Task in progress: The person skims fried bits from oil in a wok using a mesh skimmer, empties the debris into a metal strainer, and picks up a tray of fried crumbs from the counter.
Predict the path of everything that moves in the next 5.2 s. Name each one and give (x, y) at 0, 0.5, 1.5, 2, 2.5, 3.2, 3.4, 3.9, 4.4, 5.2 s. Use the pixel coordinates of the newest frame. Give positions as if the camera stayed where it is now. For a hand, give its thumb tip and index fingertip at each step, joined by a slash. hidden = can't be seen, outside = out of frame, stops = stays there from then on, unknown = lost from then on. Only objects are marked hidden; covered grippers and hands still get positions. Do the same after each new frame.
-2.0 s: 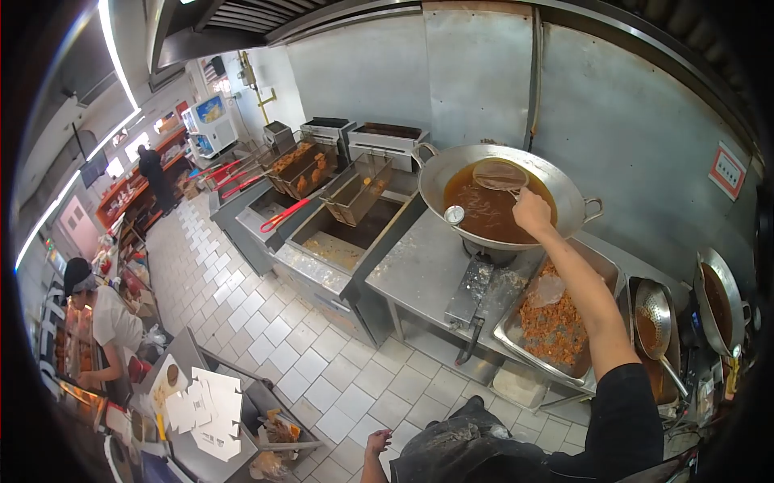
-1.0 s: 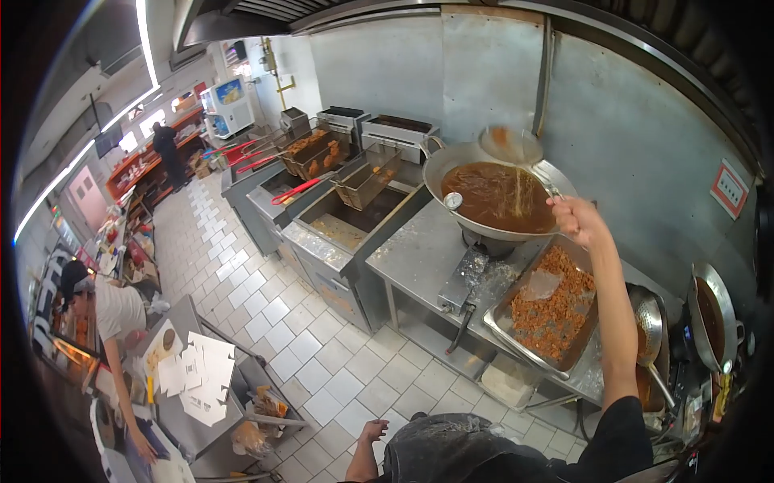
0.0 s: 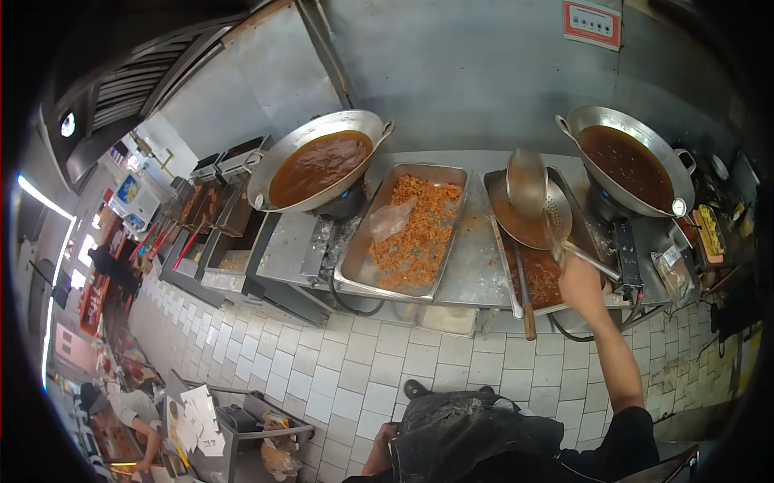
wire mesh skimmer: (527, 187) (526, 190) (683, 182) (663, 180) (642, 158) (650, 127) (659, 110) (663, 153) (648, 156) (631, 126)
left hand: (401, 428)/(405, 424) (418, 393)/(422, 388) (502, 390)/(499, 385) (493, 400)/(492, 396) (497, 390)/(495, 386) (492, 400)/(490, 395) (491, 400)/(490, 395) (485, 393)/(485, 393) (462, 400)/(461, 399) (428, 417)/(427, 418)
right hand: (569, 262)/(571, 262) (575, 287)/(576, 286) (728, 163)/(727, 164) (688, 160)/(701, 163) (669, 168)/(672, 175) (675, 164)/(676, 164) (687, 158)/(691, 167) (702, 186)/(699, 188) (689, 197)/(686, 204) (666, 198)/(675, 207)

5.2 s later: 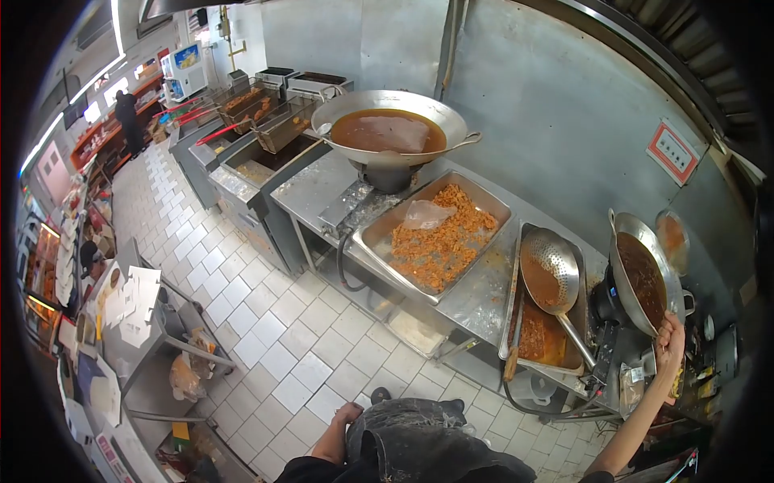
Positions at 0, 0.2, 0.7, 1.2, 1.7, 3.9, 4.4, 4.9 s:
wire mesh skimmer: (672, 245) (683, 232) (678, 233) (699, 228) (649, 235) (674, 300) (672, 273) (676, 262)
right hand: (671, 312)/(675, 322) (672, 309)/(674, 317) (673, 316)/(675, 320) (681, 314)/(683, 316) (651, 323)/(648, 329) (700, 309)/(701, 308) (684, 297)/(685, 298) (682, 300)/(683, 298)

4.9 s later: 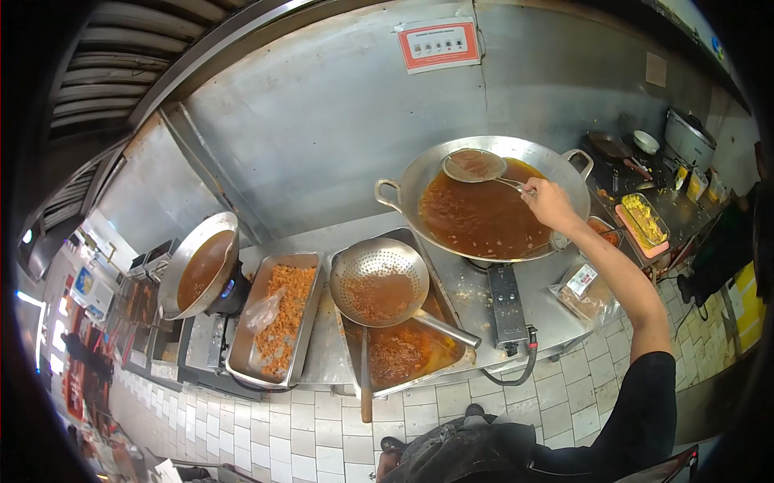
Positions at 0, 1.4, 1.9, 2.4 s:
wire mesh skimmer: (476, 167) (399, 131) (292, 222) (294, 314)
right hand: (529, 196)/(531, 191) (494, 258)/(490, 261) (375, 315)/(379, 320) (356, 365)/(360, 359)

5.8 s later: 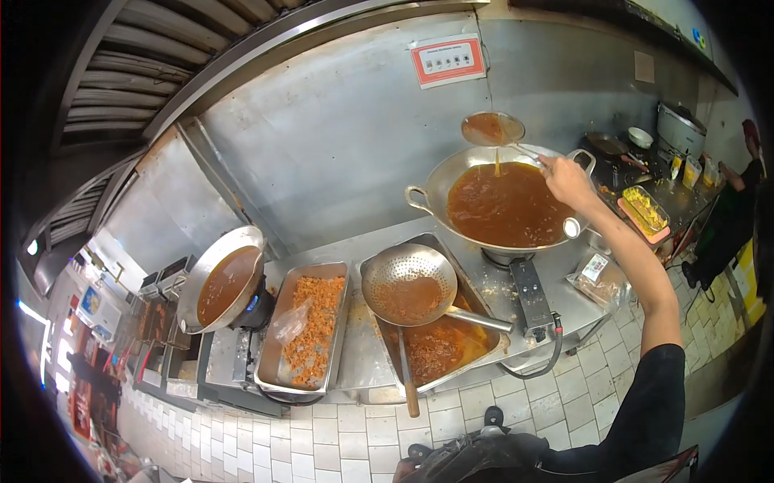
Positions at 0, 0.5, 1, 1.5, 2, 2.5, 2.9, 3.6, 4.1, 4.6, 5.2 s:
wire mesh skimmer: (495, 130) (495, 163) (454, 176) (440, 176) (456, 150) (438, 141) (438, 178) (419, 166) (426, 189) (444, 158) (379, 243)
right hand: (549, 169)/(546, 157) (546, 183)/(546, 187) (532, 229)/(533, 233) (518, 218)/(517, 223) (504, 244)/(508, 243) (510, 243)/(513, 239) (509, 254)/(518, 257) (499, 248)/(500, 255) (508, 253)/(508, 260) (513, 257)/(505, 268) (455, 333)/(465, 337)

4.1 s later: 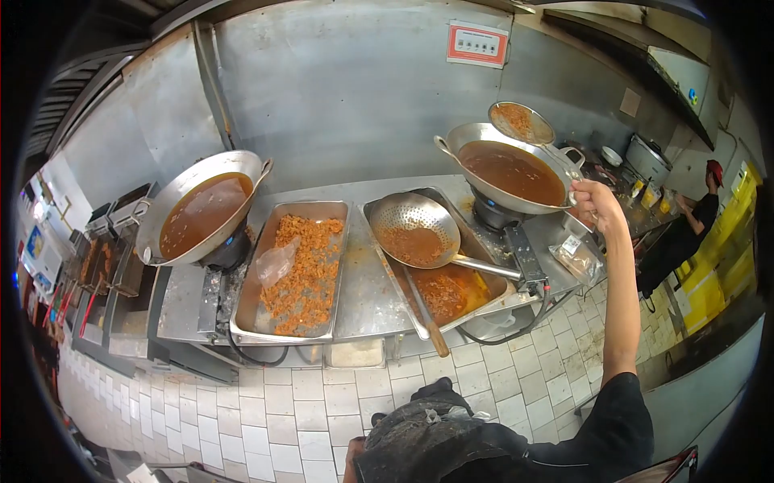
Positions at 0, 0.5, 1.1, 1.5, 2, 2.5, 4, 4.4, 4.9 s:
wire mesh skimmer: (522, 124) (529, 109) (457, 162) (408, 219) (413, 229) (491, 114) (524, 146) (528, 137) (540, 130)
left hand: (371, 438)/(370, 440) (369, 441)/(369, 439) (375, 442)/(369, 440) (377, 444)/(371, 442) (377, 442)/(377, 440) (399, 432)/(399, 427) (446, 406)/(443, 402) (445, 404)/(445, 402) (449, 411)/(448, 406)
right hand: (578, 182)/(578, 187) (565, 194)/(559, 201) (522, 249)/(526, 255) (488, 285)/(491, 282) (494, 283)/(500, 283) (583, 182)/(588, 186) (561, 159)/(565, 166) (561, 162)/(560, 159) (576, 159)/(578, 155)

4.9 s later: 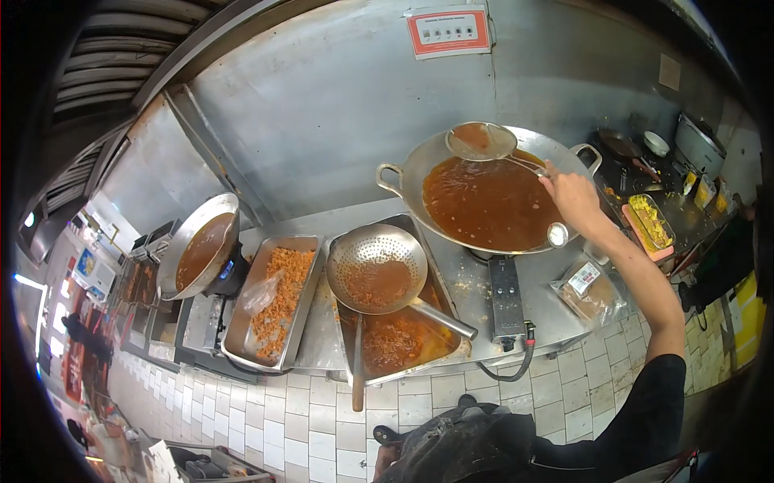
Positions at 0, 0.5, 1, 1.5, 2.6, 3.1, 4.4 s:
wire mesh skimmer: (483, 142) (477, 111) (436, 97) (382, 97) (335, 141) (290, 187) (323, 254)
left hand: (401, 450)/(403, 444) (394, 437)/(397, 434) (362, 439)/(363, 435) (333, 452)/(334, 449) (327, 450)/(330, 447) (327, 449)/(329, 445) (333, 457)/(333, 454)
right hand: (548, 181)/(556, 170) (564, 195)/(562, 204) (513, 215)/(506, 216) (437, 254)/(446, 249) (382, 293)/(386, 290) (348, 324)/(354, 326) (395, 345)/(399, 342)

